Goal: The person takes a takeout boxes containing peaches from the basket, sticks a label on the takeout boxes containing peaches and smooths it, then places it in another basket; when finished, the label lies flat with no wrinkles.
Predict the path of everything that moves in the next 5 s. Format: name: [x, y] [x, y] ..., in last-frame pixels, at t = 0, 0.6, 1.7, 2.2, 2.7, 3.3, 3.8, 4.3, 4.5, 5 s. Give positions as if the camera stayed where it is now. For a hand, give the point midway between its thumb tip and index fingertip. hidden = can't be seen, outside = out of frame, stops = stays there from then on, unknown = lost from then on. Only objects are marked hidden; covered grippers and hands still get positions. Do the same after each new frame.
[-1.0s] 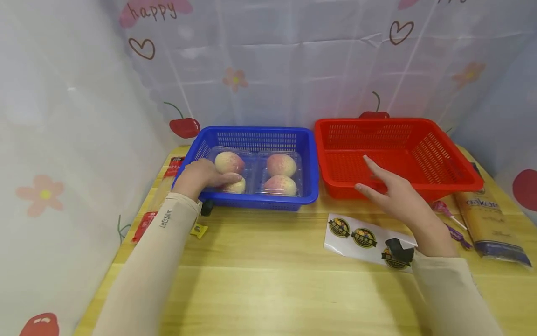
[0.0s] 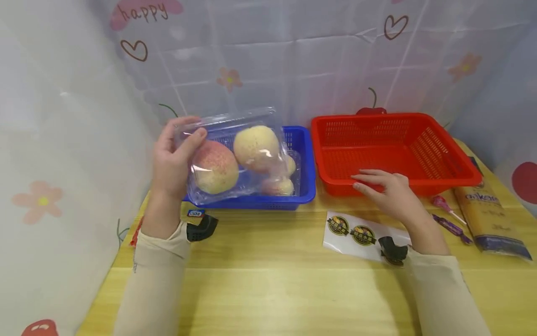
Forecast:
clear plastic box of two peaches: [237, 157] [291, 237] [289, 246] [290, 241] stops
black and gold label sticker: [337, 225] [337, 225] [337, 225] [337, 223] [341, 225] [299, 234] stops
left hand: [211, 129] [280, 199] [267, 217] [275, 229] stops
right hand: [355, 183] [355, 184] [350, 185] [337, 225] [344, 223] [298, 230] [291, 241] [300, 238] [295, 239] [305, 237]

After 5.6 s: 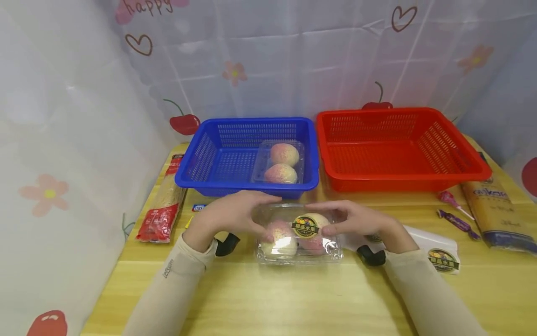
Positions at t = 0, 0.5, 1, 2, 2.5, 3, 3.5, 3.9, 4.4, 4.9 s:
clear plastic box of two peaches: [299, 234] [299, 236] [297, 240] [333, 187] [372, 136] [357, 150] stops
black and gold label sticker: [305, 227] [307, 231] [305, 237] [347, 182] [378, 129] [354, 141] [356, 146] [357, 150] stops
left hand: [279, 216] [210, 159] [206, 164] unknown
right hand: [316, 220] [318, 222] [316, 219] [370, 164] [406, 123] [379, 139] unknown

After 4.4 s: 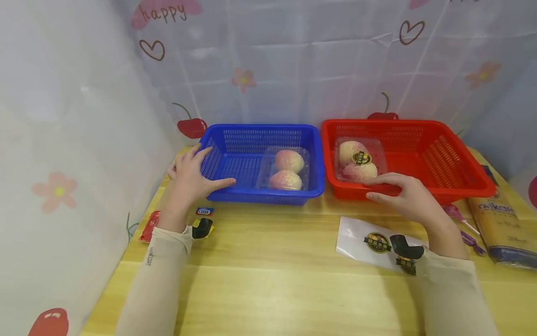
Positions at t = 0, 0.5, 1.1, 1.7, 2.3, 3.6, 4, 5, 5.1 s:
clear plastic box of two peaches: [285, 170] [285, 170] [286, 168] [273, 156] [296, 211] [304, 246] stops
left hand: [227, 163] [271, 171] [273, 167] [268, 141] [276, 182] [286, 232] stops
right hand: [369, 191] [368, 190] [368, 190] [367, 190] [366, 190] [365, 192] [365, 224] [383, 236] [384, 233]

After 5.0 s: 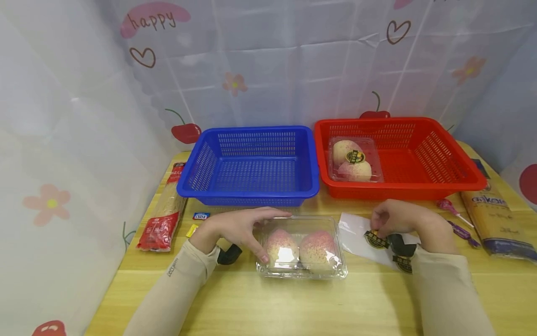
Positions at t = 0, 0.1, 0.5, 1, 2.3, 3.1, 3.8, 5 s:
clear plastic box of two peaches: [301, 247] [301, 247] [301, 247] [300, 247] [303, 247] [305, 248] [303, 251] [402, 145]
black and gold label sticker: [376, 239] [380, 236] [351, 221] [310, 241] [312, 240] [312, 240] [311, 244] [415, 136]
left hand: [283, 238] [283, 238] [283, 238] [283, 237] [286, 237] [257, 204] [203, 170] [202, 172]
right hand: [380, 234] [380, 231] [350, 219] [307, 237] [310, 246] [326, 234] [322, 234] [442, 140]

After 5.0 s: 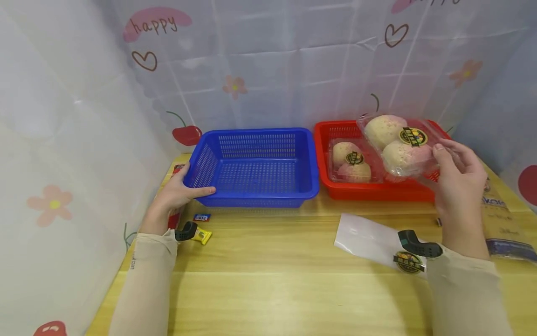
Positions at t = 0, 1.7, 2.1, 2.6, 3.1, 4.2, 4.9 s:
clear plastic box of two peaches: [400, 147] hidden [408, 160] stops
black and gold label sticker: [413, 137] hidden [413, 159] stops

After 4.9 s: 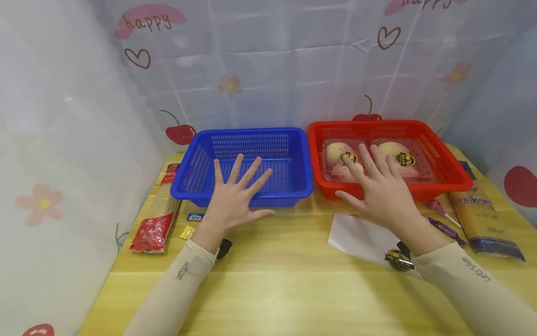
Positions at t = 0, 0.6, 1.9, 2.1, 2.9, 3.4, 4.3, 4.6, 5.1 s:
clear plastic box of two peaches: [345, 161] [345, 161] [284, 132] [320, 152] [229, 160] [226, 170] [221, 174] stops
black and gold label sticker: [348, 159] [348, 159] [314, 166] [326, 189] [348, 229] [346, 230] [345, 230] [347, 229] [343, 227]
left hand: [274, 193] [263, 203] [265, 153] [283, 192] [211, 146] [209, 158] [270, 184] stops
right hand: [345, 176] [362, 169] [332, 162] [333, 177] [348, 228] [345, 228] [343, 228] [351, 231] [351, 231]

